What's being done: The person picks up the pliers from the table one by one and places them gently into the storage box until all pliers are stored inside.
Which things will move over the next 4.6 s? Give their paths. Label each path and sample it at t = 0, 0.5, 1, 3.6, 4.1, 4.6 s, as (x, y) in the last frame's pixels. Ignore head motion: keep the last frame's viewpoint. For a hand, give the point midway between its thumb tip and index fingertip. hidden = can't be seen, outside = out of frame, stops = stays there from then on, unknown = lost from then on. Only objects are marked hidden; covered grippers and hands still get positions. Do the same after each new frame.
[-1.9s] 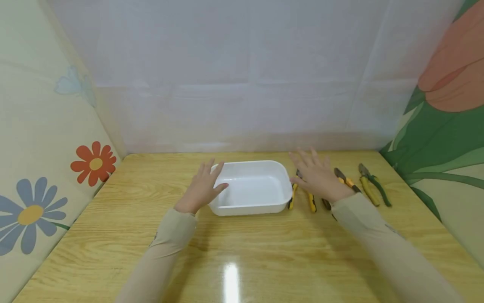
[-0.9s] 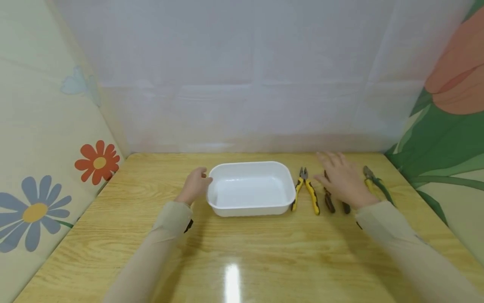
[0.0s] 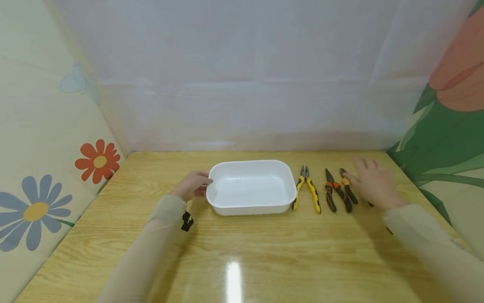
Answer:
right hand: (354, 165) (369, 169) (381, 168) unknown

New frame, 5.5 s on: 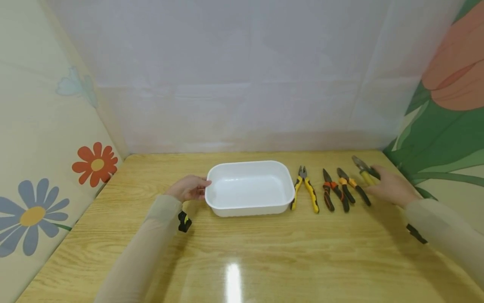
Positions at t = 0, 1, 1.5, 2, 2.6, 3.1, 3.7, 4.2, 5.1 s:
green and yellow pliers: (370, 174) (352, 173) (342, 174) (333, 176) (322, 178) (308, 178) (295, 178) (285, 178) (265, 179)
right hand: (376, 176) (359, 175) (349, 177) (342, 179) (331, 181) (318, 181) (302, 181) (294, 181) (273, 182)

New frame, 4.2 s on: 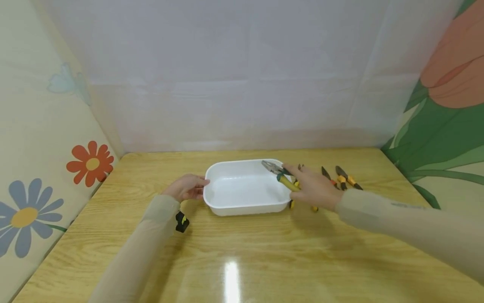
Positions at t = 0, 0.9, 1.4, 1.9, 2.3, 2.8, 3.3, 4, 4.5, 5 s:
green and yellow pliers: (284, 177) (264, 178) (258, 179) (254, 183) (250, 186) (245, 186) (243, 189) stops
right hand: (293, 180) (272, 181) (265, 180) (260, 182) (255, 185) (249, 186) (247, 188) (245, 192) (246, 195) (250, 187)

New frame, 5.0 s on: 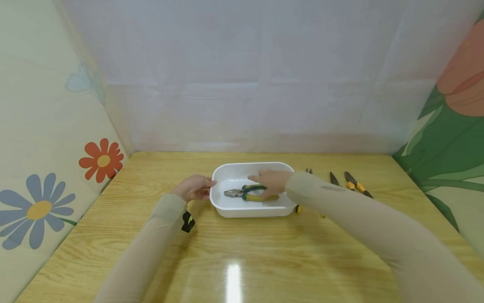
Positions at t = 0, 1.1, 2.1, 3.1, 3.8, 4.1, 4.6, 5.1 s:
right hand: (257, 189) (278, 187) (297, 179) (320, 177) (338, 177) (345, 179) (354, 181) (356, 183)

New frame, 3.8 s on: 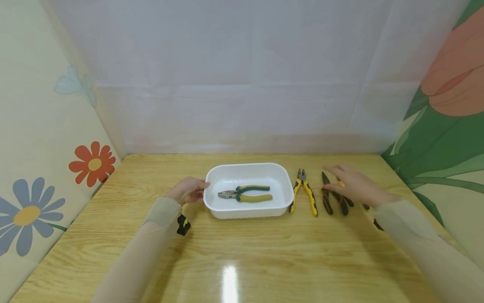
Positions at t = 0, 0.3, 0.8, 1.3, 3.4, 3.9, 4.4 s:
right hand: (329, 177) (335, 178) (344, 180) (346, 182) unknown

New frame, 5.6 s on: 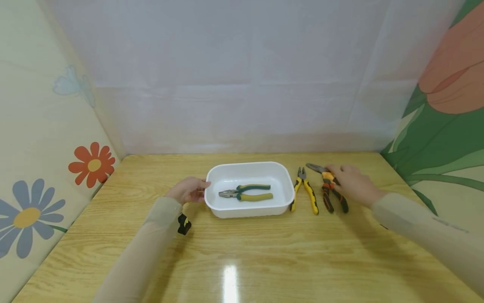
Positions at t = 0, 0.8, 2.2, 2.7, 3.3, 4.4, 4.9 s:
black and orange pliers: (331, 178) (315, 175) (277, 177) (262, 181) (254, 186) (248, 200) (249, 201)
right hand: (334, 178) (318, 175) (280, 178) (265, 180) (257, 185) (250, 203) (253, 200)

